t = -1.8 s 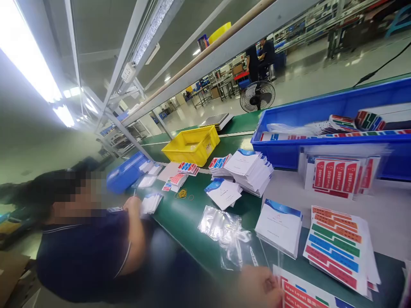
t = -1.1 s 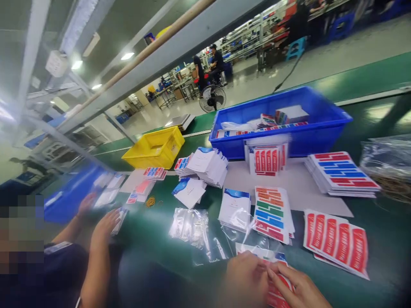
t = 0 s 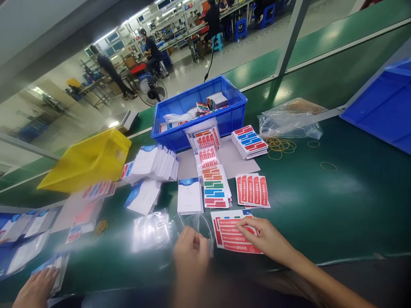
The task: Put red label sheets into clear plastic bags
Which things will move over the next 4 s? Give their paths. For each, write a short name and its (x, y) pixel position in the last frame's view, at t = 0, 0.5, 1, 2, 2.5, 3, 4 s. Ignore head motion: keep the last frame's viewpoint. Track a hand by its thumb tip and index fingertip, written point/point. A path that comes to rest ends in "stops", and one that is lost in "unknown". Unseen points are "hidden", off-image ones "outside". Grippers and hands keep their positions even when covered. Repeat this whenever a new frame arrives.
red label sheet set with card: (236, 232) (274, 244) (282, 258) (256, 248) (223, 245) (229, 237) (232, 242)
clear plastic bag: (195, 233) (219, 234) (222, 236) (218, 233) (224, 243) (229, 235) (231, 241)
left hand: (198, 235)/(203, 247) (235, 235)/(239, 247) (243, 240)/(248, 252) (243, 240)/(248, 247) (219, 234)/(220, 249) (218, 242)/(221, 246) (231, 246)/(236, 248)
right hand: (240, 225)/(239, 232) (281, 240)/(270, 233) (286, 249)/(273, 246) (265, 243)/(254, 236) (277, 239)/(269, 214) (242, 261)/(235, 243) (239, 243)/(232, 248)

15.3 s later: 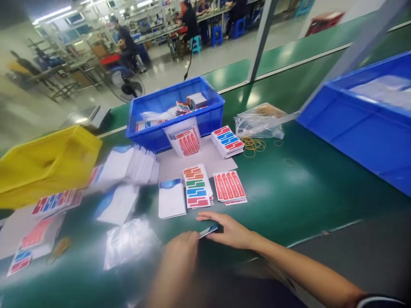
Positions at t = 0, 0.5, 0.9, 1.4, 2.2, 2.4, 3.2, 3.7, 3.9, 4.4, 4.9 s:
red label sheet set with card: (207, 232) (193, 232) (199, 228) (206, 233) (212, 231) (214, 230) (210, 246) (210, 246) (210, 246) (210, 246) (231, 228)
clear plastic bag: hidden (153, 243) (152, 245) (179, 239) (180, 231) (181, 230) (192, 232) (190, 234) (188, 235) (189, 244) (188, 236)
left hand: (199, 241)/(202, 243) (164, 250)/(160, 254) (165, 253)/(167, 258) (200, 244)/(202, 252) (195, 242)/(198, 245) (186, 242)/(189, 245) (216, 245)/(214, 256) (206, 246)/(209, 256) (197, 247)/(200, 257) (191, 249)/(193, 263) (192, 239)/(195, 252)
right hand: (208, 237)/(198, 216) (205, 235)/(199, 231) (205, 225)/(208, 215) (211, 231)/(213, 213) (216, 223)/(220, 202) (219, 221)/(225, 197) (214, 237)/(216, 250) (212, 244)/(215, 256) (212, 246)/(214, 257) (212, 239)/(215, 250) (238, 226)/(235, 228)

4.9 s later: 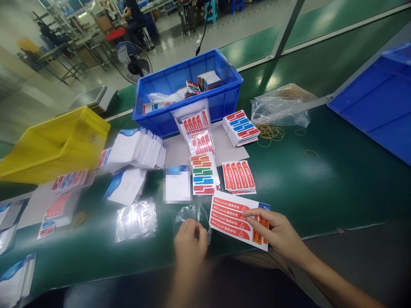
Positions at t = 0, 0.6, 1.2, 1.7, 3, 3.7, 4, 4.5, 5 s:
red label sheet set with card: (239, 220) (244, 233) (245, 236) (240, 234) (208, 229) (204, 227) (207, 228) (204, 227) (182, 174)
clear plastic bag: (193, 222) (195, 223) (195, 223) (193, 222) (199, 225) (202, 226) (208, 228) (206, 229) (183, 177)
left hand: (197, 225)/(199, 238) (213, 223)/(216, 234) (216, 224)/(219, 234) (215, 224)/(218, 232) (202, 225)/(206, 233) (191, 231)/(182, 217) (197, 232)/(200, 235) (206, 231)/(211, 234) (167, 180)/(171, 183)
right hand: (246, 218)/(242, 219) (247, 225)/(241, 227) (246, 230)/(243, 233) (243, 228)/(240, 231) (232, 222)/(224, 200) (220, 229)/(214, 230) (224, 225)/(218, 230) (214, 228)/(207, 239) (212, 140)/(212, 140)

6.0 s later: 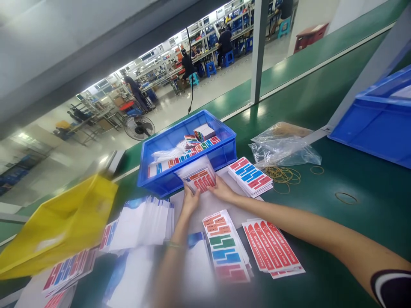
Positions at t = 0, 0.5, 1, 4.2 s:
stack of bagged red labels: (198, 179) (198, 179) (194, 183) (203, 197)

